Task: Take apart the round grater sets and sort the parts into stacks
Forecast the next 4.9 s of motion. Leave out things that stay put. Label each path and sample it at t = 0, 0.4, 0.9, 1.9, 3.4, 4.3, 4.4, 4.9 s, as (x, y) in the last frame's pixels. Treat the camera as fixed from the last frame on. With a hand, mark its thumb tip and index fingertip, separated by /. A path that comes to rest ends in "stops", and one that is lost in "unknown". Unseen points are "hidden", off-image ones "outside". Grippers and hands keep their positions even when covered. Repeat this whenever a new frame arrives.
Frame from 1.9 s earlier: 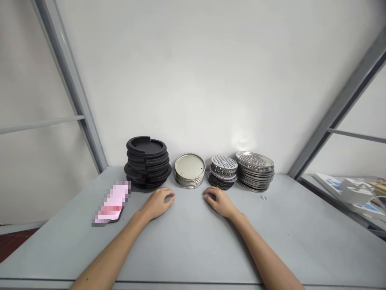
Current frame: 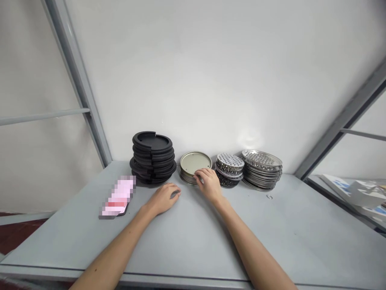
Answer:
round gold metal base tray: (195, 163) (200, 163) (194, 200) (196, 204) stops
left hand: (179, 193)/(182, 193) (177, 190)/(181, 189) (169, 187)/(179, 186) (187, 208)/(188, 189) stops
right hand: (196, 175)/(193, 175) (206, 173)/(201, 170) (203, 211)/(197, 207) (207, 196)/(204, 196) (207, 194)/(204, 195) (233, 166)/(232, 161) (234, 167)/(232, 163) (242, 162)/(237, 160)

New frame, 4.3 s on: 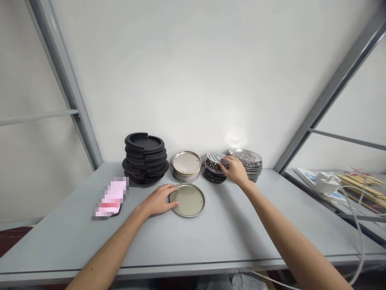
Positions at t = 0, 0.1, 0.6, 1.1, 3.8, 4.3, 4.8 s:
small spiked metal grater disc: (218, 159) (217, 158) (219, 157) (195, 188) (194, 195) (191, 198) (189, 198)
left hand: (178, 203)/(180, 189) (178, 203)/(180, 189) (178, 203)/(180, 189) (176, 194)/(178, 184) unknown
right hand: (221, 164)/(220, 159) (221, 164)/(220, 161) (228, 160)/(224, 158) (207, 193)/(201, 192) (207, 200)/(202, 198) (203, 207)/(196, 201) (200, 209)/(194, 195)

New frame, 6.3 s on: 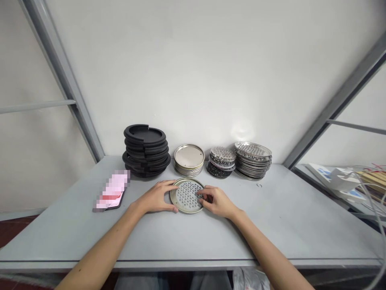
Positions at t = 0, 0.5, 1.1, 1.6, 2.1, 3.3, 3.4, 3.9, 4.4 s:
round gold metal base tray: (188, 196) (188, 196) (188, 195) (189, 195) (189, 196) (189, 195) (191, 197) (191, 214) (188, 205)
small spiked metal grater disc: (189, 196) (189, 196) (190, 196) (189, 195) (190, 196) (189, 195) (191, 198) (190, 214) (188, 205)
left hand: (178, 214)/(180, 188) (178, 214)/(180, 188) (179, 213)/(180, 188) (179, 213)/(181, 187) (179, 214)/(180, 188) (180, 210)/(178, 190) (180, 203)/(178, 195) (184, 226)/(188, 194) (186, 208)/(181, 192)
right hand: (201, 200)/(196, 197) (198, 202)/(195, 196) (201, 195)/(199, 188) (199, 197)/(198, 185) (198, 200)/(199, 188) (206, 191)/(200, 188) (208, 191)/(199, 190) (206, 191)/(197, 194) (204, 196)/(194, 193)

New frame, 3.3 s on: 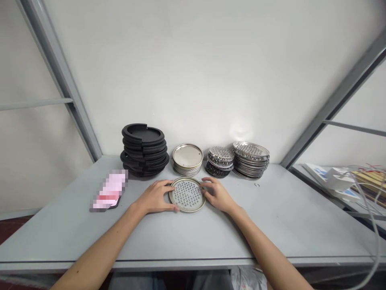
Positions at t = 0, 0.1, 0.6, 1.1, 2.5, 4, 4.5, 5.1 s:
round gold metal base tray: (187, 195) (189, 196) (189, 213) (187, 205) stops
small spiked metal grater disc: (188, 195) (189, 197) (189, 213) (187, 205) stops
left hand: (179, 209)/(177, 190) (178, 203)/(177, 194) (182, 225)/(187, 193) (184, 207)/(179, 191) (180, 227)/(185, 188) (179, 228)/(183, 188) unknown
right hand: (204, 190)/(199, 187) (206, 191)/(198, 190) (205, 191)/(195, 194) (202, 195)/(192, 192) (192, 202)/(190, 186) (194, 193)/(190, 186) (193, 195)/(189, 188) (198, 189)/(195, 187)

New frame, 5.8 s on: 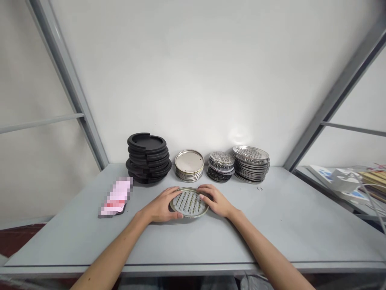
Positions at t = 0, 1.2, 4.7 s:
left hand: (183, 220)/(183, 191) (178, 228)/(182, 191) (180, 232)/(185, 193)

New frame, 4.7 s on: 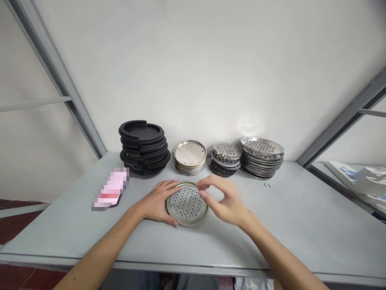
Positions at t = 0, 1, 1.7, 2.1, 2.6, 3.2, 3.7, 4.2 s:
perforated silver grater lid: (262, 146) (262, 146) (258, 146) (259, 142) (214, 154) (188, 186) (189, 194) (188, 194)
left hand: (174, 227)/(183, 186) (174, 224)/(181, 186) (175, 224)/(181, 186) (175, 224)/(181, 186) (178, 217)/(179, 179) (178, 206)/(170, 166) (178, 221)/(178, 175) (178, 220)/(180, 177)

